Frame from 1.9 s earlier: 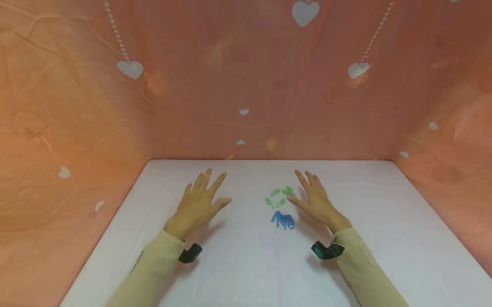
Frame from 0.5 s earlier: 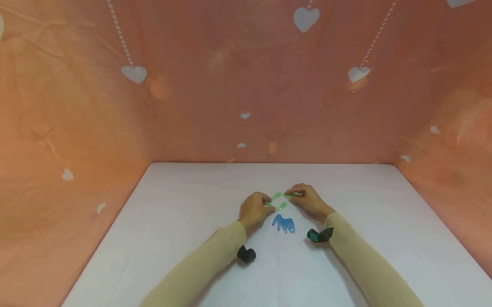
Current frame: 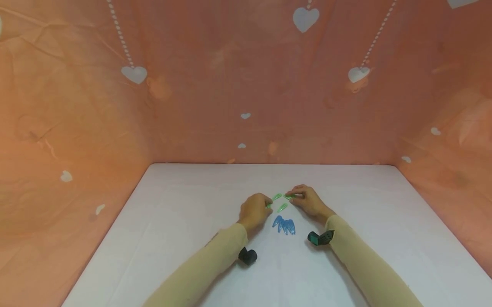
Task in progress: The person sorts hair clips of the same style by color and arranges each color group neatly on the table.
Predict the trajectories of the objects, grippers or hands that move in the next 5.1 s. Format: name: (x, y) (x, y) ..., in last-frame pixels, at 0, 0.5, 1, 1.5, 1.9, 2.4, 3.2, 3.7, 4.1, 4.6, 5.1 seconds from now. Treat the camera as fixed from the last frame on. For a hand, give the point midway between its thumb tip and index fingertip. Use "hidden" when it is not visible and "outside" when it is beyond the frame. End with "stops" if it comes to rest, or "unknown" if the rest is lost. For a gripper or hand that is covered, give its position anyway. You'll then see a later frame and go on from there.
green hair clip: (270, 206) (270, 206) (254, 198) (227, 190) (221, 194) stops
left hand: (270, 206) (271, 207) (253, 199) (225, 192) (219, 195) stops

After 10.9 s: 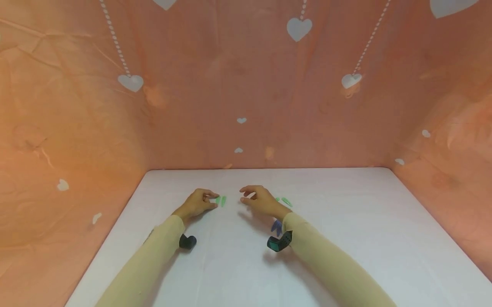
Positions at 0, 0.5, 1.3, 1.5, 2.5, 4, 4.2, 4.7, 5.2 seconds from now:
green hair clip: (287, 202) (287, 202) (287, 202) (287, 202) (284, 197) (249, 192) (244, 196) (230, 198) (229, 198)
right hand: (237, 196) (260, 194) (283, 194) (283, 196) (282, 196) (245, 194) (241, 195) (228, 200) (226, 199)

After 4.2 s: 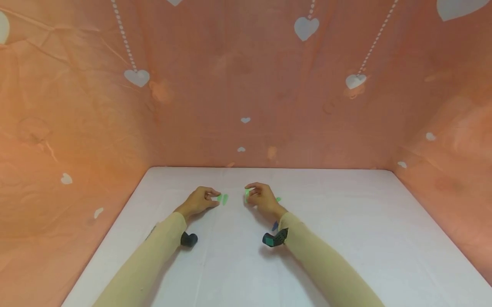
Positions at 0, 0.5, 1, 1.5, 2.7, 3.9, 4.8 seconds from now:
green hair clip: (247, 195) (233, 197) stops
right hand: (244, 195) (231, 199) (228, 198) (229, 199) (227, 200) (231, 191) (259, 186)

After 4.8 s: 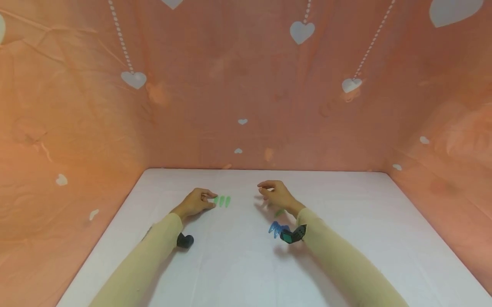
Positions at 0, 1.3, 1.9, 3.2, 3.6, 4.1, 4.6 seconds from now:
green hair clip: (273, 202) (273, 202) (269, 201) (255, 195) (250, 197) (241, 199) (234, 200)
right hand: (256, 188) (270, 202) (262, 203) (252, 196) (247, 199) (239, 200) (232, 200)

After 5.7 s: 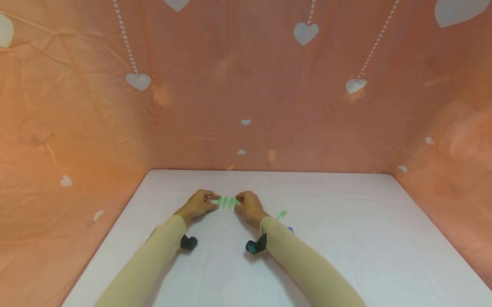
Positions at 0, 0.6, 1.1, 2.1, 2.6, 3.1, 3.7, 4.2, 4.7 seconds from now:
right hand: (233, 203) (234, 203) (234, 203) (243, 196) (260, 193) (272, 201) (281, 214) (277, 213) (275, 211)

